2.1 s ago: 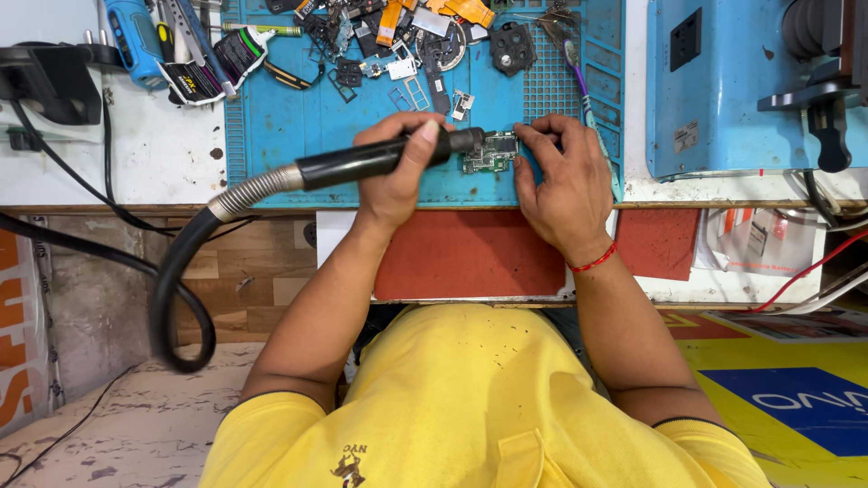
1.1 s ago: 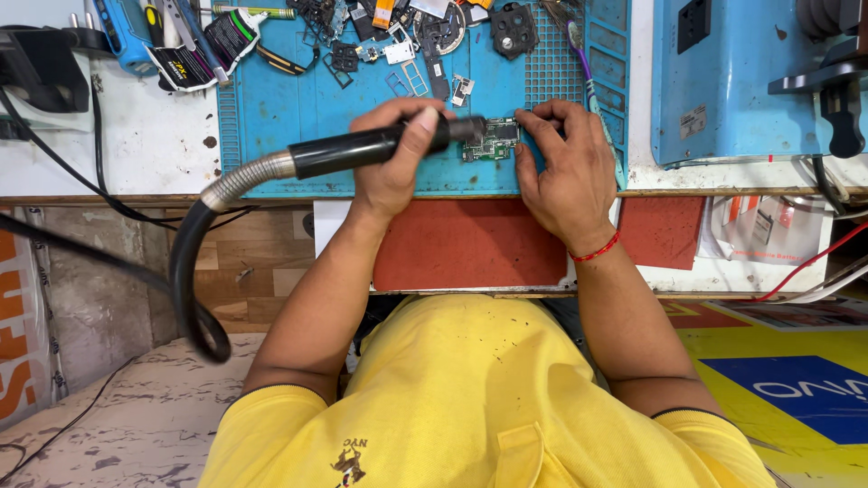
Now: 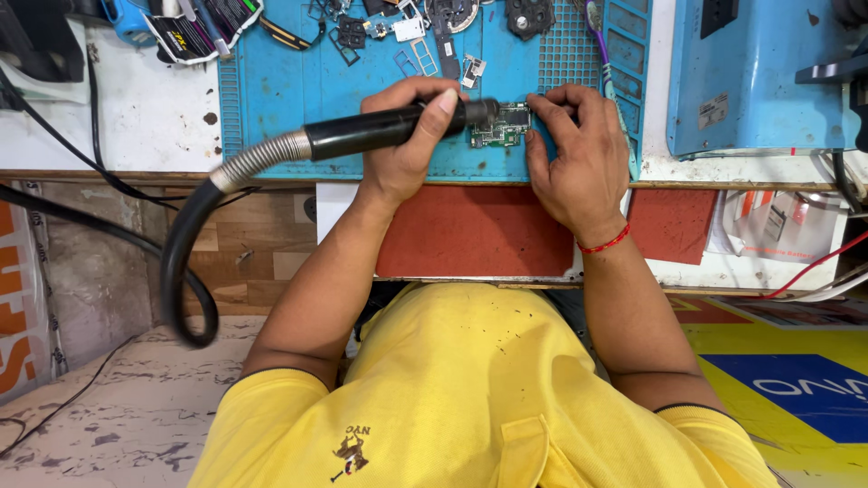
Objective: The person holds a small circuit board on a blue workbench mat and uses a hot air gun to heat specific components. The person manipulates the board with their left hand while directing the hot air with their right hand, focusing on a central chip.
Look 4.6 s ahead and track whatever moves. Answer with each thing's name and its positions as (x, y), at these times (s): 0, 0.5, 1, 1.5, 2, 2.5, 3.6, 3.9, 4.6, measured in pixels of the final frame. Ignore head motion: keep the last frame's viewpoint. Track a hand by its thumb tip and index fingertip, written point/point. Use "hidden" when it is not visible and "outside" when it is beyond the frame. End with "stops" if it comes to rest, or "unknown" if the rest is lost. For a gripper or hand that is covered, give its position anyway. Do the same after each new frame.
black hot air gun: (372, 130) (377, 131) (359, 134) (377, 137) (398, 135) (385, 130) (372, 140) (380, 138) (381, 140)
left hand: (453, 107)/(467, 106) (456, 105)/(466, 99) (443, 96)/(457, 92) (455, 105)/(464, 96) (479, 119)/(483, 94) (469, 111)/(473, 93) (455, 105)/(462, 93) (465, 111)/(469, 95) (462, 105)/(470, 89)
right hand: (524, 126)/(524, 89) (528, 129)/(529, 93) (532, 126)/(533, 92) (532, 126)/(530, 89) (530, 126)/(530, 86) (529, 126)/(530, 88) (528, 123)/(520, 88) (538, 116)/(528, 83) (542, 121)/(540, 87)

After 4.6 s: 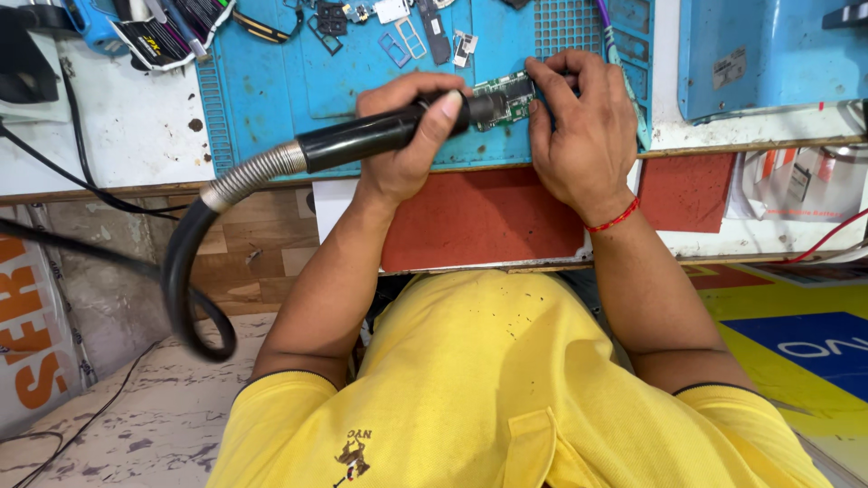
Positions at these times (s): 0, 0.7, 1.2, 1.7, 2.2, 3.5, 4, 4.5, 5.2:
black hot air gun: (369, 136) (361, 130) (373, 132) (364, 136) (358, 102) (350, 118) (347, 123) (356, 128) (361, 126)
small green circuit board: (502, 102) (504, 101) (501, 100) (493, 108) (482, 135) (484, 117) (480, 108) (484, 119) (487, 119)
left hand: (450, 93)/(457, 75) (447, 91)/(455, 75) (454, 93)/(458, 79) (445, 105)/(451, 98) (442, 87)/(449, 94) (427, 85)/(430, 88) (429, 105)/(435, 101) (441, 101)/(443, 105) (444, 94)/(447, 88)
right hand: (537, 103)/(532, 67) (535, 106)/(532, 72) (533, 103)/(528, 65) (523, 109)/(516, 76) (507, 136)/(501, 105) (520, 125)/(512, 97) stops

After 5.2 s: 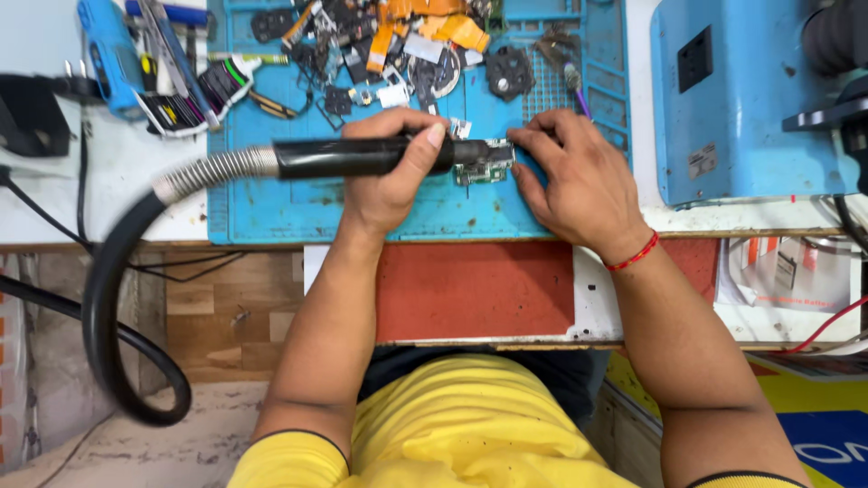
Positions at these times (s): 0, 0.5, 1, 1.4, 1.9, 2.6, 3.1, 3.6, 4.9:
left hand: (439, 128)/(443, 125) (440, 139)/(442, 129) (453, 157)/(460, 149) (440, 142)/(451, 139) (445, 148)/(452, 141) (434, 121)/(436, 116) (450, 137)/(455, 129) (460, 156)/(462, 139) (457, 146)/(454, 131)

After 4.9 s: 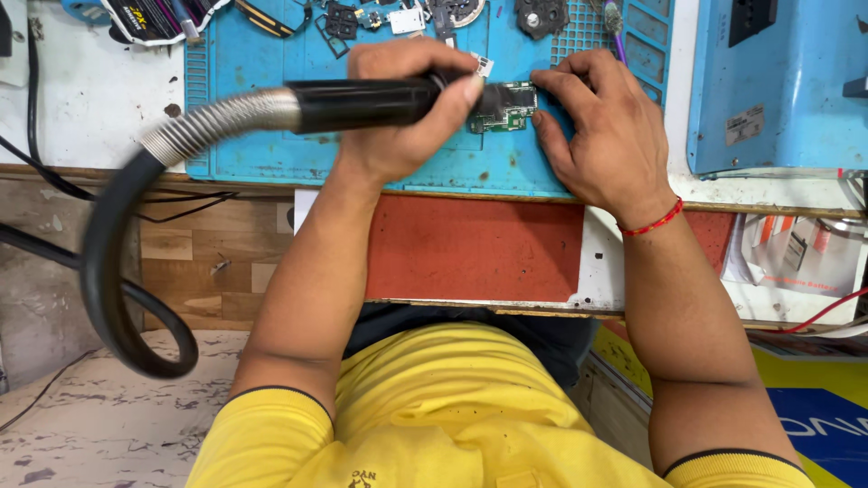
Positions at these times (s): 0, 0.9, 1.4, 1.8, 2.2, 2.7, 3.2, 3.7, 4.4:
black hot air gun: (370, 103) (355, 99) (378, 104) (361, 116) (363, 103) (362, 115) (376, 116) (364, 120) (359, 101)
left hand: (477, 88)/(474, 70) (473, 94)/(474, 80) (479, 85)/(474, 78) (463, 90)/(463, 69) (467, 88)/(471, 77) (463, 78)/(459, 64) (478, 94)/(471, 74) (475, 94)/(475, 74) (458, 66)/(458, 57)

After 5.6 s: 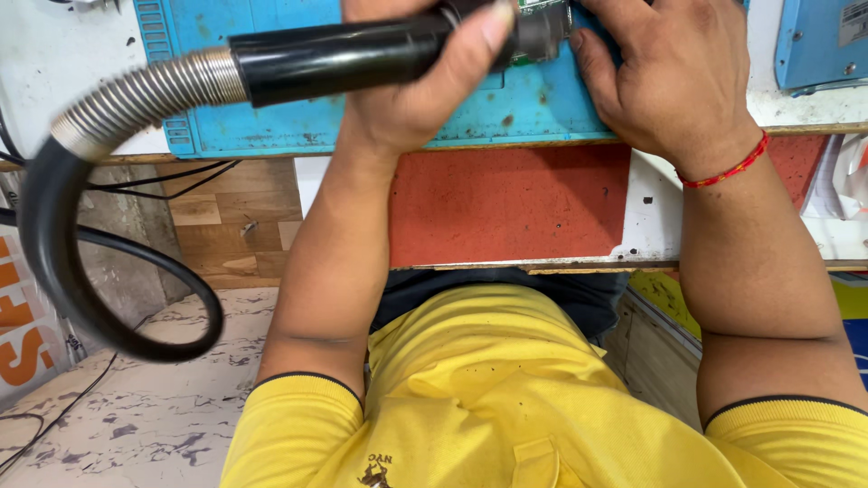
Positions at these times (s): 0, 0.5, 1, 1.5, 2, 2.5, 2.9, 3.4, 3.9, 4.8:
black hot air gun: (355, 57) (372, 51) (360, 61) (360, 54) (358, 51) (353, 49) (366, 55) (356, 46) (354, 46) (365, 58)
left hand: (498, 15)/(490, 26) (500, 10)/(482, 33) (498, 20)/(495, 11) (492, 14)/outside (494, 11)/outside (489, 5)/outside (506, 27)/outside outside/(480, 14) outside/(487, 21) (518, 26)/(505, 13)

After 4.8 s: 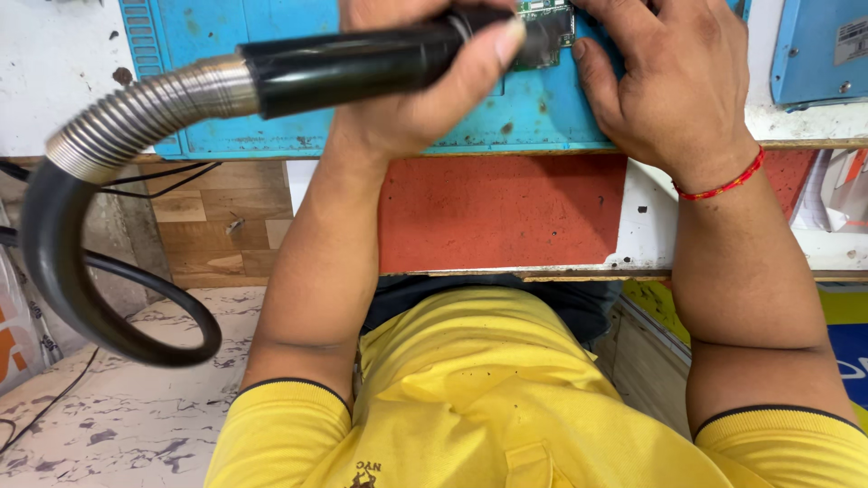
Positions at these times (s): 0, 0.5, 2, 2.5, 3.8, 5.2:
left hand: (520, 38)/(507, 25) (503, 30)/(503, 22) (497, 28)/(503, 1) (507, 31)/(504, 8) (515, 9)/outside (508, 34)/(506, 5)

